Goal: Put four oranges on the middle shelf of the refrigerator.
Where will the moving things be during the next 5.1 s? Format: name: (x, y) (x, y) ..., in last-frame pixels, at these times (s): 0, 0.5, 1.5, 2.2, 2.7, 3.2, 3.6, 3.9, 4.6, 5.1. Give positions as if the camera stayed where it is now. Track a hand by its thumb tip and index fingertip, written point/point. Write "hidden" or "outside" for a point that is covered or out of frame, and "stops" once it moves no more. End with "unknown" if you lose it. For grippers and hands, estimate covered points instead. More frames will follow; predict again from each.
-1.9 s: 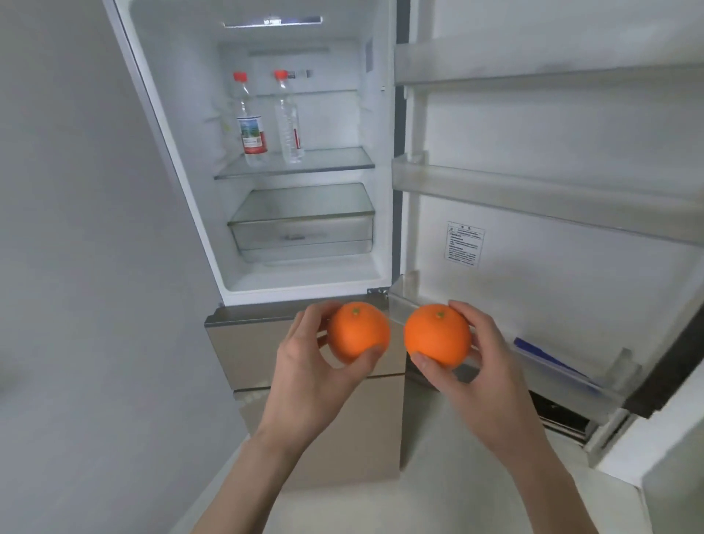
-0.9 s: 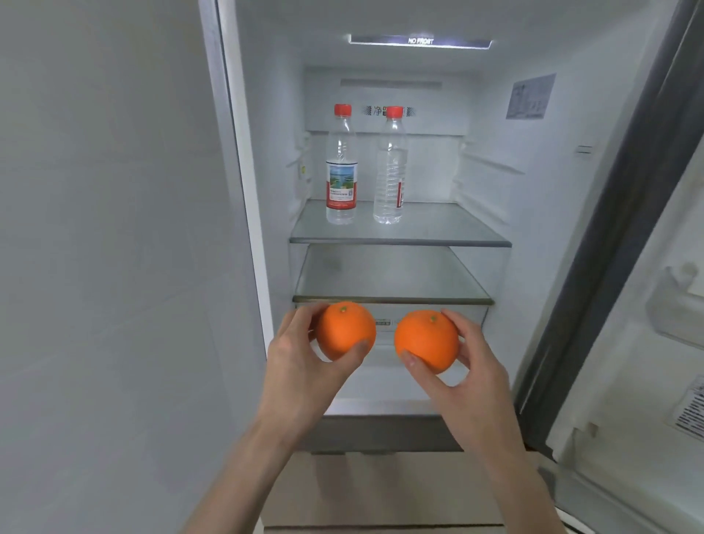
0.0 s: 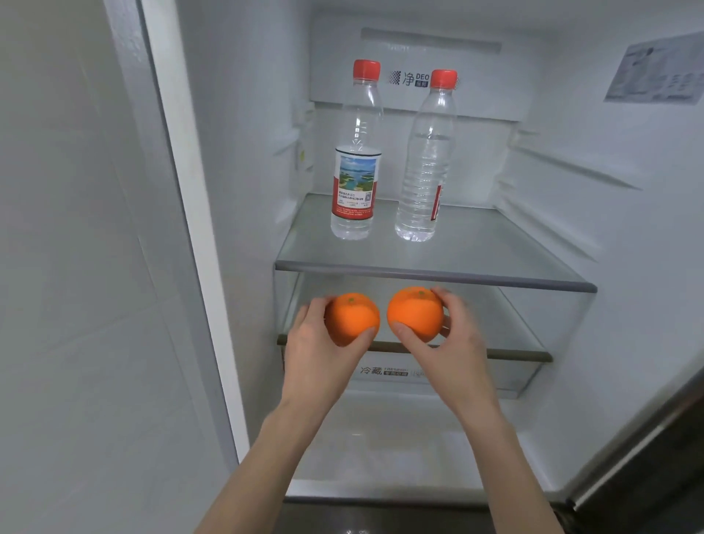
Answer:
orange: (352, 318) (355, 299) (349, 298) (346, 305) (346, 305) hidden hidden hidden hidden hidden
orange: (416, 314) (404, 300) (399, 298) (396, 305) (396, 305) hidden hidden hidden hidden hidden
left hand: (373, 331)/(339, 295) (371, 305)/(344, 276) (367, 305)/(331, 270) (350, 382)/(332, 345) outside/(461, 501) unknown
right hand: (395, 328)/(428, 289) (388, 312)/(409, 281) (387, 316)/(410, 292) (410, 391)/(443, 339) outside unknown

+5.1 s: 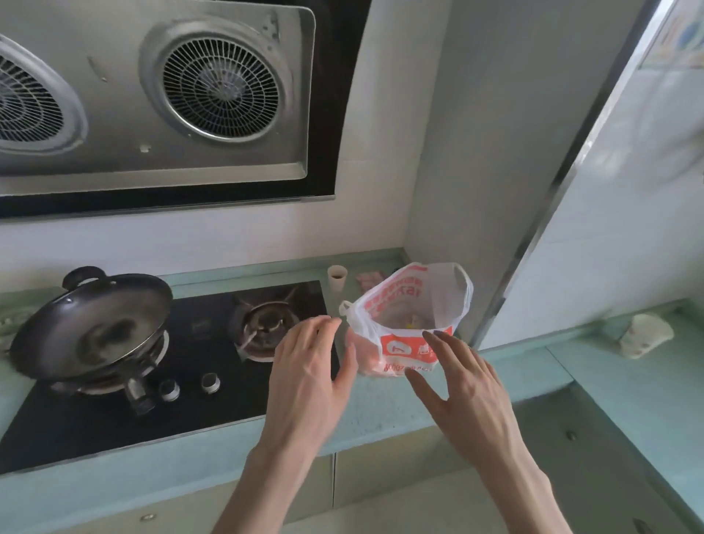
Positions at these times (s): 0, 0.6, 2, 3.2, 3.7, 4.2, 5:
orange: hidden hidden (383, 331) (383, 331) (386, 342) (390, 326) (399, 284)
orange: hidden hidden hidden (377, 324) (406, 318) (415, 310) (427, 286)
white and red plastic bag: (407, 322) (407, 322) (396, 331) (392, 335) (402, 341) (399, 336) (396, 331)
left hand: (347, 346)/(337, 323) (377, 298)/(373, 285) (372, 344)/(371, 333) (366, 329)/(361, 327) (383, 340)/(372, 337) (387, 335)/(379, 320) (414, 301)/(385, 277)
right hand: (412, 368)/(427, 335) (418, 296)/(427, 281) (379, 322)/(365, 319) (376, 329)/(381, 321) (403, 326)/(410, 309) (404, 313)/(414, 300) (417, 298)/(424, 270)

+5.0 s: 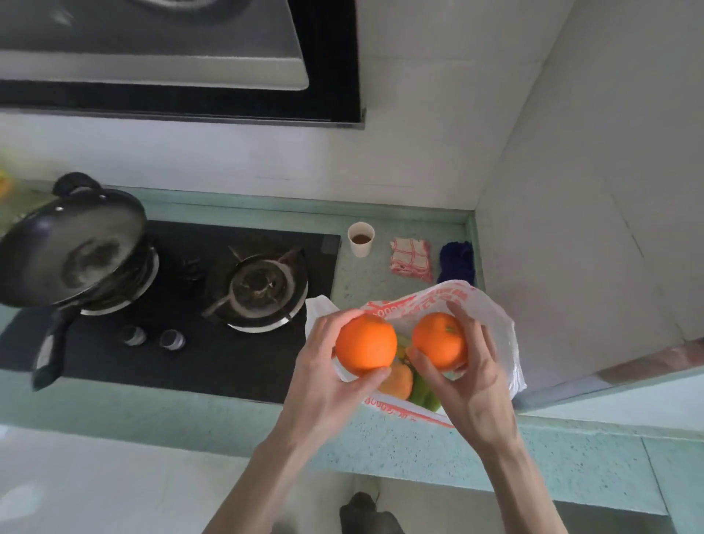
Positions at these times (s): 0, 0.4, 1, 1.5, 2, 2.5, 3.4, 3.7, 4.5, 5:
orange: (366, 345) (231, 385) hidden hidden hidden hidden hidden hidden hidden hidden
orange: (439, 340) (335, 357) outside hidden hidden hidden hidden hidden hidden hidden
left hand: (394, 373)/(364, 310) (285, 407)/(232, 334) outside unknown
right hand: (409, 359)/(449, 306) (321, 385)/(355, 313) outside unknown

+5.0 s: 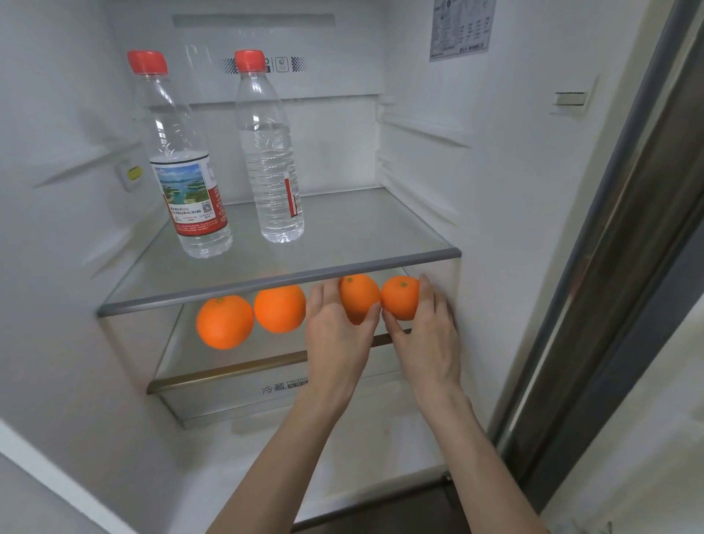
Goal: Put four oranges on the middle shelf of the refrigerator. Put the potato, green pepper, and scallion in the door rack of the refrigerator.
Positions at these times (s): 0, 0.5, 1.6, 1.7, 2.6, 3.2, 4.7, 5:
orange: (359, 297) (353, 302) (358, 354) (358, 354) hidden hidden hidden hidden
orange: (401, 297) (403, 300) (417, 353) (417, 353) hidden hidden hidden hidden
left hand: (375, 301)/(341, 272) (370, 318)/(334, 285) outside outside unknown
right hand: (385, 310)/(425, 276) (390, 323)/(429, 283) outside outside unknown

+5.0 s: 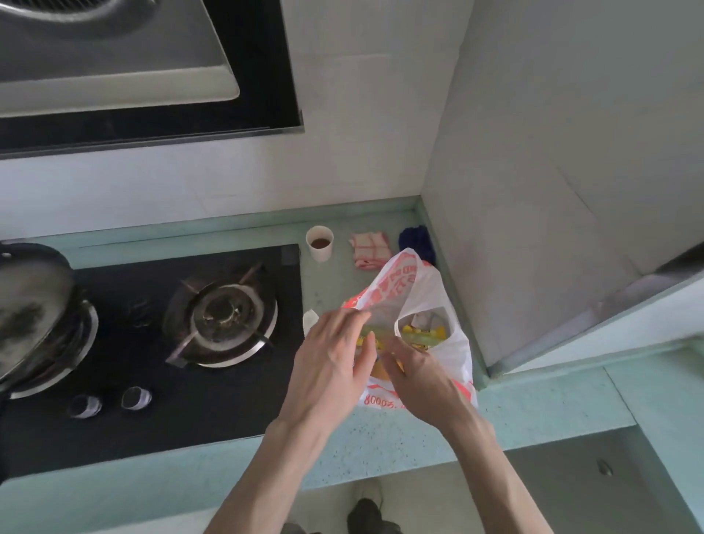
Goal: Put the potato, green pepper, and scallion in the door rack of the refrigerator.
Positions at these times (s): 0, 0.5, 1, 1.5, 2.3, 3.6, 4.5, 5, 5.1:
white and red plastic bag: (401, 330) (404, 340) (407, 344) (407, 344) (406, 345) (393, 356) (396, 356) (404, 350) (404, 350)
yellow-brown potato: (380, 369) (380, 369) (380, 369) (395, 369) (394, 360) (384, 354) (383, 351) (385, 340) (381, 338)
green bell pepper: hidden (420, 362) (420, 362) (420, 362) (420, 362) (417, 379) (418, 370) (441, 351) (445, 345)
long flat green bean pod: (409, 338) (409, 338) (409, 338) (399, 329) (417, 324) (416, 350) (409, 342) (435, 315) (437, 312)
left hand: (369, 334)/(367, 315) (373, 342)/(372, 335) (379, 365)/(377, 327) (397, 359)/(384, 342) (403, 365)/(381, 343) (396, 357)/(372, 341) (399, 356)/(369, 334) (408, 345)/(376, 313) (406, 342)/(374, 317)
right hand: (386, 351)/(375, 350) (426, 341)/(437, 310) (427, 351)/(426, 318) (430, 341)/(423, 326) (422, 329)/(425, 327) (422, 368)/(437, 374) (396, 366)/(424, 350) (418, 353)/(434, 327) (419, 353)/(437, 323)

